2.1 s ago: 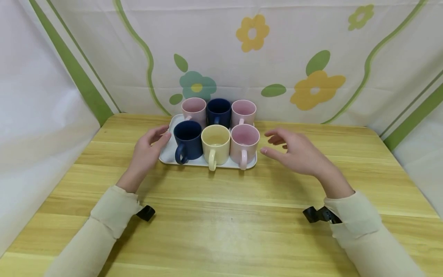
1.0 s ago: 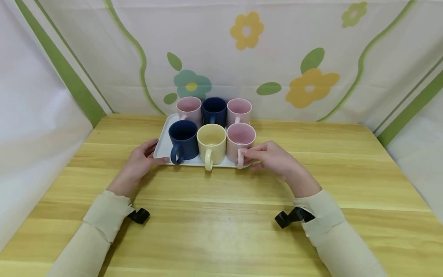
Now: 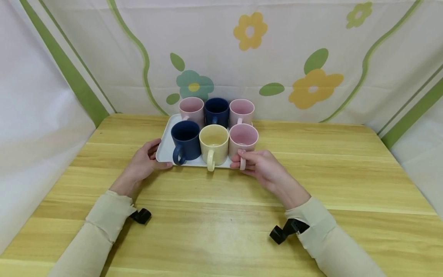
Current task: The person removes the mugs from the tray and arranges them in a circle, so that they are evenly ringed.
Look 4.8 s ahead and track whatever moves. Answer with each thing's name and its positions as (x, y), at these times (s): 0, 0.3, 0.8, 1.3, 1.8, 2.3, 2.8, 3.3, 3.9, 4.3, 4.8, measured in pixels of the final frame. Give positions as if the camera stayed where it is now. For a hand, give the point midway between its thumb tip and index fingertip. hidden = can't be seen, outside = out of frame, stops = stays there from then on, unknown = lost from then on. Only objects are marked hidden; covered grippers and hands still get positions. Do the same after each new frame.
pink mug: (243, 143) (243, 143) (244, 142) (245, 140) (256, 128) (271, 122) (284, 120) (291, 121) (296, 123) (297, 121) (299, 119)
right hand: (235, 156) (239, 157) (238, 157) (244, 150) (258, 138) (272, 130) (285, 126) (294, 127) (299, 129) (299, 129) (301, 126)

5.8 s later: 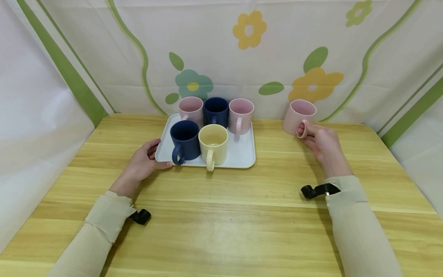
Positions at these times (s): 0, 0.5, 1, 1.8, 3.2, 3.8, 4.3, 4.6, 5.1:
pale yellow mug: (213, 144) (213, 144) (213, 144) (213, 144) (215, 142) (218, 144) (219, 144) (223, 141) (240, 135)
right hand: (304, 123) (318, 111) (281, 114) (231, 142) (210, 160) (220, 158) (227, 156) (235, 153) (253, 144)

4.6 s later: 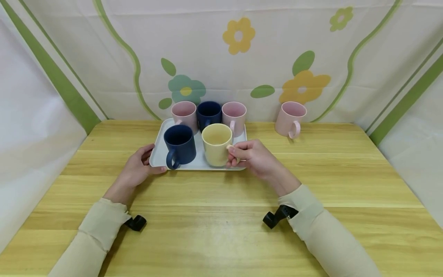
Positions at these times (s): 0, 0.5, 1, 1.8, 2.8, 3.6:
pale yellow mug: (217, 144) (233, 137) (245, 128) (261, 126) (268, 130) (269, 126)
right hand: (229, 155) (246, 146) (255, 135) stops

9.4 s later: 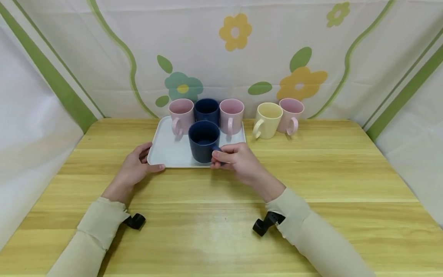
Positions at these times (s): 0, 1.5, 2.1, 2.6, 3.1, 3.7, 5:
navy blue mug: (204, 141) (259, 125) (276, 119) (295, 117) (315, 119) (318, 128) (312, 127)
right hand: (212, 157) (274, 137) (295, 133) (318, 132) (339, 133) (337, 139) (332, 137)

